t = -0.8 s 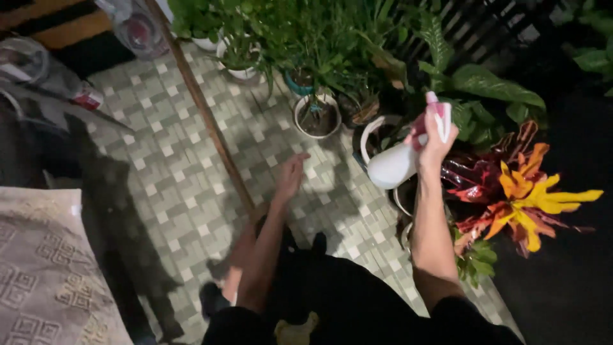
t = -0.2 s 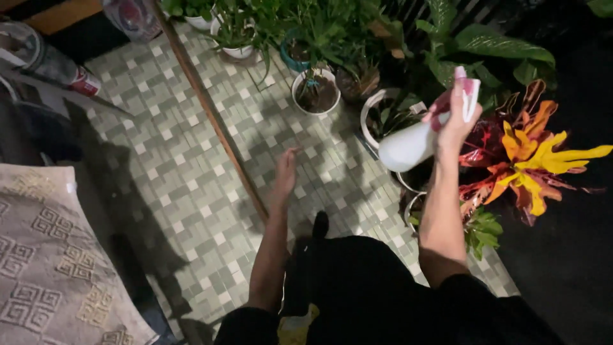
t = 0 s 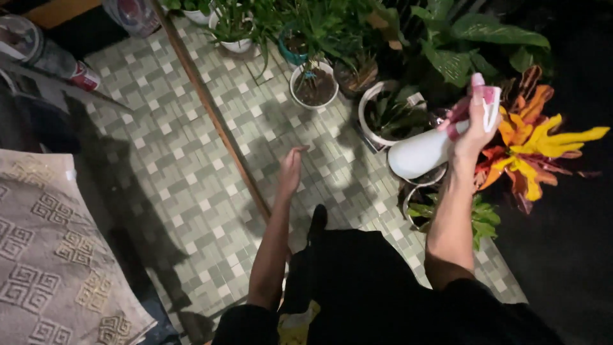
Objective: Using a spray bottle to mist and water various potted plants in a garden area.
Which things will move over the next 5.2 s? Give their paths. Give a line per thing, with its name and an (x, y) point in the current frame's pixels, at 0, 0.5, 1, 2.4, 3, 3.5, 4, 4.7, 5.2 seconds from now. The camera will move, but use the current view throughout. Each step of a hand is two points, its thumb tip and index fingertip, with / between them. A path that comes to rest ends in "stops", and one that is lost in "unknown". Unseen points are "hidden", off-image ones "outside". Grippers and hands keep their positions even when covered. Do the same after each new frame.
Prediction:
white spray bottle with pink trigger: (436, 146) (487, 238) (563, 294) outside outside outside outside outside outside
left hand: (296, 152)/(309, 149) (332, 206)/(343, 199) (402, 256)/(404, 244) outside outside outside outside outside outside
right hand: (477, 91)/(473, 78) (540, 203)/(535, 183) outside outside outside outside outside outside outside

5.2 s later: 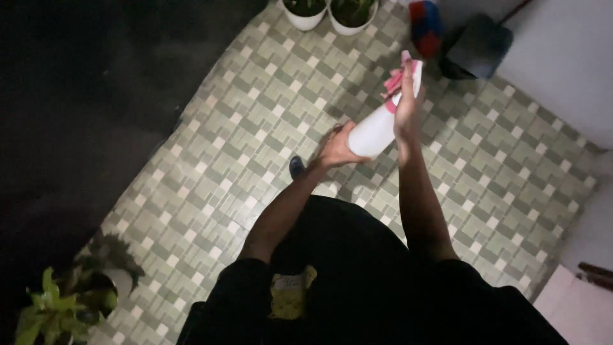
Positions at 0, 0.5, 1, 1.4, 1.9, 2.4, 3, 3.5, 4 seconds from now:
white spray bottle with pink trigger: (382, 122) (392, 87) outside outside outside outside outside (402, 81) (352, 146)
left hand: (370, 163)/(359, 132) (374, 128)/(369, 94) (431, 52)/(417, 11) outside outside outside (430, 3)/(389, 15) (417, 81)/(384, 106) (378, 144)/(344, 164)
right hand: (409, 68)/(396, 76) (426, 17)/(412, 33) outside outside outside outside outside (393, 61)/(398, 74) (324, 140)/(328, 148)

